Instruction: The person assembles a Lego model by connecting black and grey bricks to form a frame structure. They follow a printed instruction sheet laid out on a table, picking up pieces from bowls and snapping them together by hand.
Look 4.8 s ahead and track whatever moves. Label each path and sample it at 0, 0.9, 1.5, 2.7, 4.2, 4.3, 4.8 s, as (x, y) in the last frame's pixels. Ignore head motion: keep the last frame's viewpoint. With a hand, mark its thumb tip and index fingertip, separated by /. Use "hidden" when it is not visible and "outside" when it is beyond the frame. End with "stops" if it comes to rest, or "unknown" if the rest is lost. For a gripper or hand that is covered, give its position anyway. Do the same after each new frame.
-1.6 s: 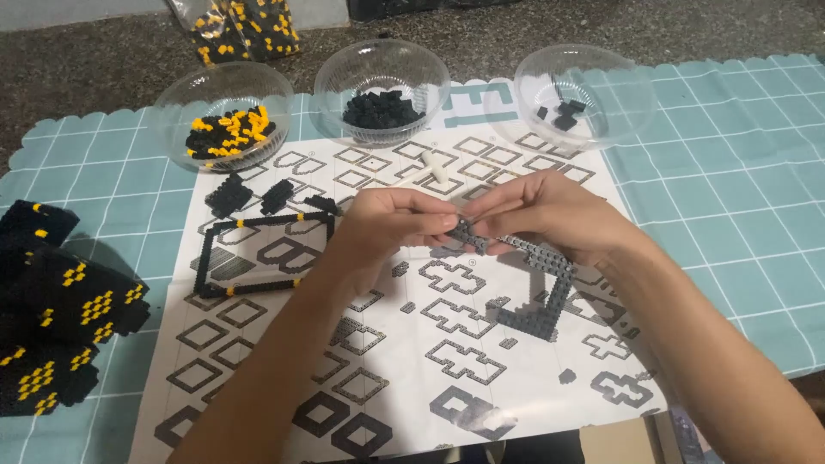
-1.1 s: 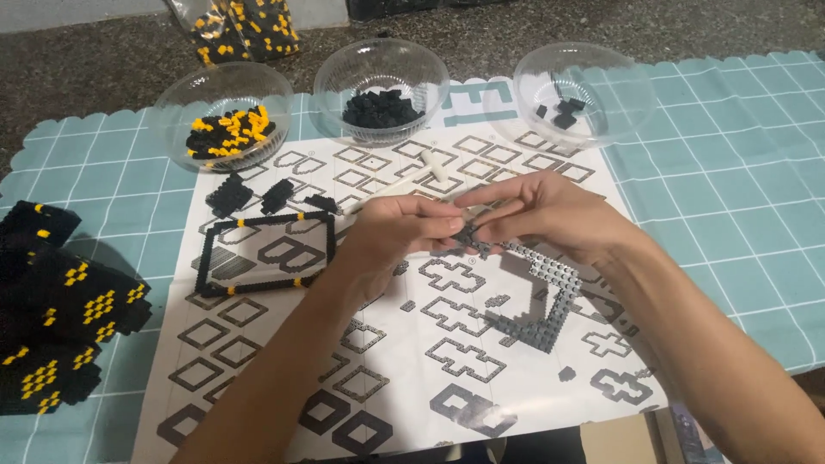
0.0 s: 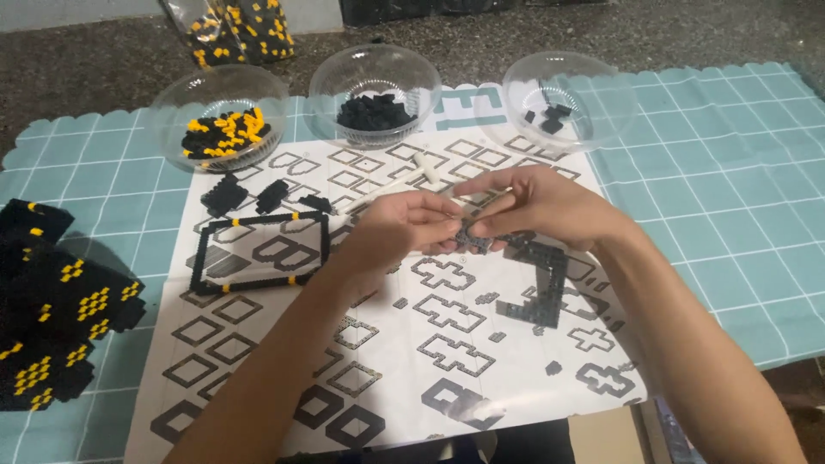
black-grey L-shaped brick assembly: (536, 262) (456, 206) (456, 204) (502, 184) (480, 182) (478, 181) (470, 169)
small white plastic hammer: (405, 177) (404, 179) (402, 181) (428, 153) (430, 175) (435, 174) (439, 173)
left hand: (457, 227)/(459, 215) (377, 192)/(378, 171) (372, 222)/(379, 205) (404, 186)/(406, 172) (421, 191)/(421, 180) (431, 193)/(432, 184) (443, 211)/(444, 192)
right hand: (478, 233)/(462, 191) (447, 223)/(436, 190) (453, 218)/(446, 175) (534, 235)/(514, 160) (509, 228)/(500, 156) (508, 226)/(499, 158) (514, 209)/(497, 134)

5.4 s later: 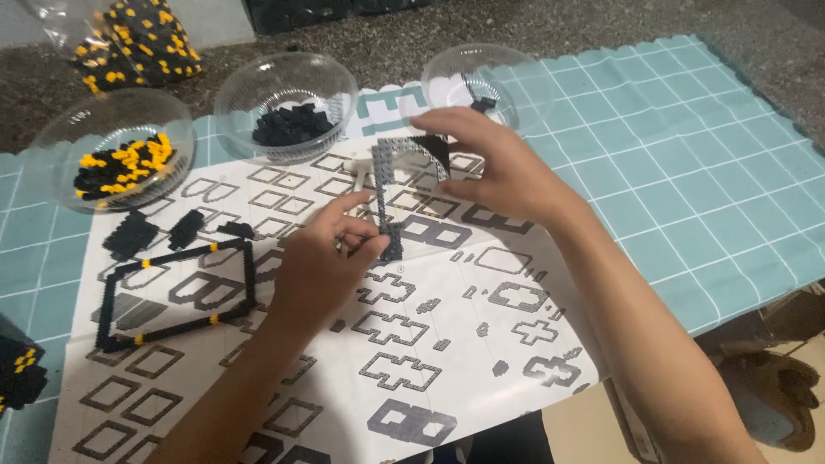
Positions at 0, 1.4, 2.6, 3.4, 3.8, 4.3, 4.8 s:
left hand: (380, 238)/(366, 196) (379, 237)/(376, 197) (391, 251)/(386, 248) (415, 252)/(408, 243) (494, 316)/(514, 300) stops
right hand: (443, 189)/(412, 119) (432, 156)/(427, 117) (432, 156)/(430, 118) (427, 159)/(432, 137) stops

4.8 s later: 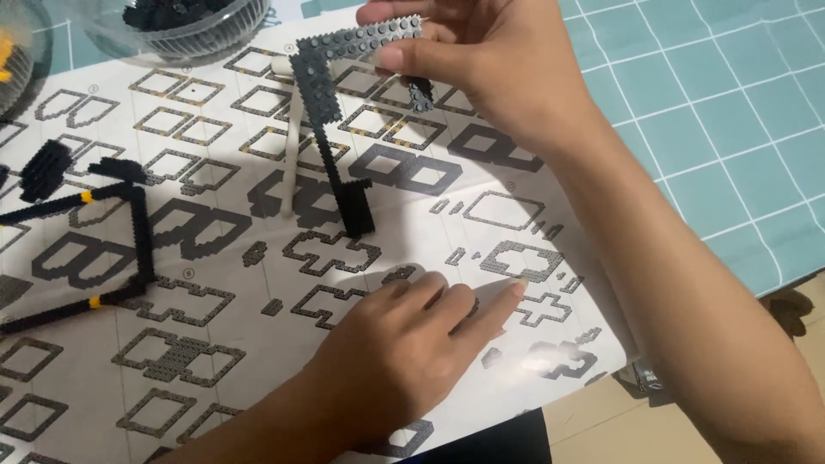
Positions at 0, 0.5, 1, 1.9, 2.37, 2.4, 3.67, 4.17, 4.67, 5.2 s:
black-grey L-shaped brick assembly: (316, 82) (313, 81) (315, 81) (306, 101) (311, 102) (305, 99) hidden (324, 97) (346, 166) (347, 211)
tiny black brick: hidden hidden hidden hidden hidden hidden hidden outside (329, 119) (338, 149)
left hand: (489, 308)/(520, 285) (488, 305)/(519, 287) (470, 305)/(529, 291) (317, 159)/(299, 124) (329, 193)/(302, 115) (323, 195)/(298, 114) unknown
right hand: (377, 53)/(391, 21) (382, 52)/(385, 6) (379, 55)/(377, 2) (372, 76)/(350, 12) (371, 64)/(353, 36) (372, 67)/(353, 35) outside outside (349, 116)/(315, 43) (357, 209)/(361, 130)

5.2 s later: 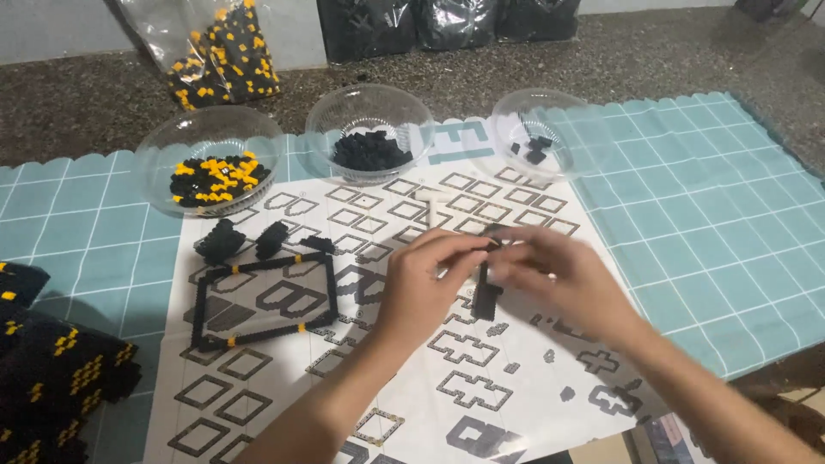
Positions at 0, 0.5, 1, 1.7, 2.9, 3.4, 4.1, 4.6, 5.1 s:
black-grey L-shaped brick assembly: (487, 281) (505, 210) (524, 200) (528, 223) (531, 222) (533, 225) (535, 219) (533, 207) (534, 208)
tiny black brick: (491, 245) hidden hidden (453, 221) (454, 226) (454, 228) stops
left hand: (481, 253)/(486, 241) (440, 227)/(445, 215) (447, 222)/(448, 206) (447, 224)/(449, 212) (445, 224)/(447, 212) (446, 227)/(448, 220) (452, 225)/(453, 221) (448, 225)/(447, 213) (448, 226)/(446, 215)
right hand: (495, 280)/(491, 235) (462, 265)/(495, 206) (467, 227)/(512, 214) (474, 223)/(470, 226) (467, 228)/(468, 230) (462, 227)/(465, 225) (465, 227)/(466, 222) stops

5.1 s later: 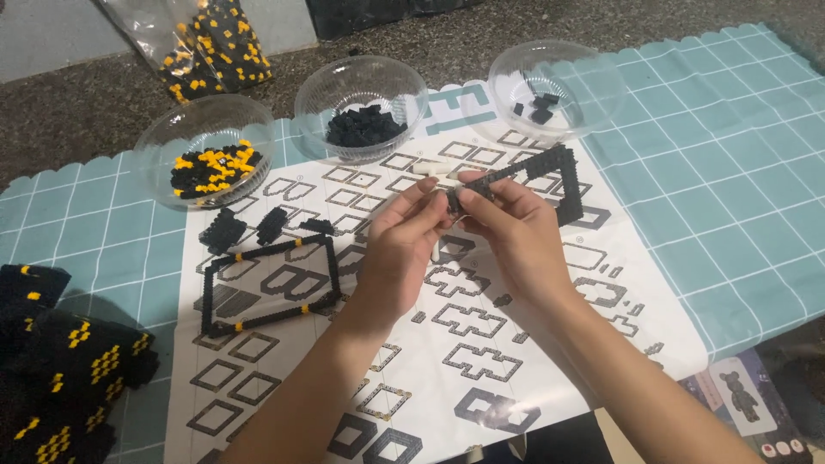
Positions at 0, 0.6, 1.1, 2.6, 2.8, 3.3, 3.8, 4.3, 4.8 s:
black-grey L-shaped brick assembly: (531, 168) (511, 188) (483, 208) (480, 217) (481, 204) (490, 194) (492, 186) (489, 184) (466, 179)
small white plastic hammer: (432, 175) (426, 199) (430, 186) (421, 188) stops
left hand: (441, 196)/(440, 185) (419, 226)/(413, 205) (403, 238)/(402, 241) (421, 213)/(417, 191) (433, 228)/(418, 193) (483, 255)/(493, 220) (475, 255)/(476, 225) (474, 253)/(468, 221) (471, 257)/(466, 221)
right hand: (462, 192)/(456, 193) (475, 221)/(498, 208) (489, 210)/(482, 187) (502, 227)/(484, 201) (511, 205)/(495, 178) (518, 189)/(497, 172) (520, 181)/(510, 165) (522, 183)/(519, 159) (516, 184)/(507, 161)

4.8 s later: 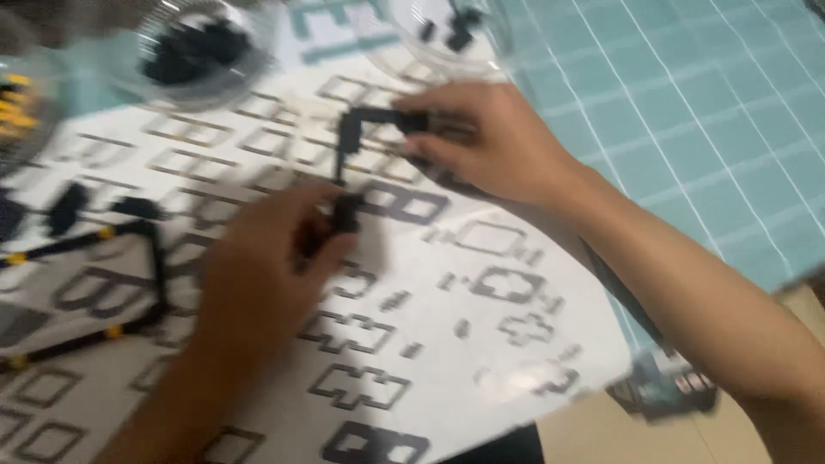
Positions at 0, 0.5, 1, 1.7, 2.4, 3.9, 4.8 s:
black-grey L-shaped brick assembly: (351, 134) (317, 138) (311, 133) (385, 123) (385, 123) (367, 120) (373, 165)
small thin black brick: hidden hidden hidden hidden outside (306, 160) (337, 184)
left hand: (349, 246)/(339, 199) (344, 235)/(340, 199) (325, 219)/(323, 204) outside/(492, 3) outside (306, 157)/(305, 150) (347, 190)/(345, 184)
right hand: (406, 145)/(395, 111) (385, 183)/(343, 133) (371, 172)/(350, 143) (411, 131)/(393, 123) outside (412, 174)/(408, 157) (392, 188)/(379, 150)

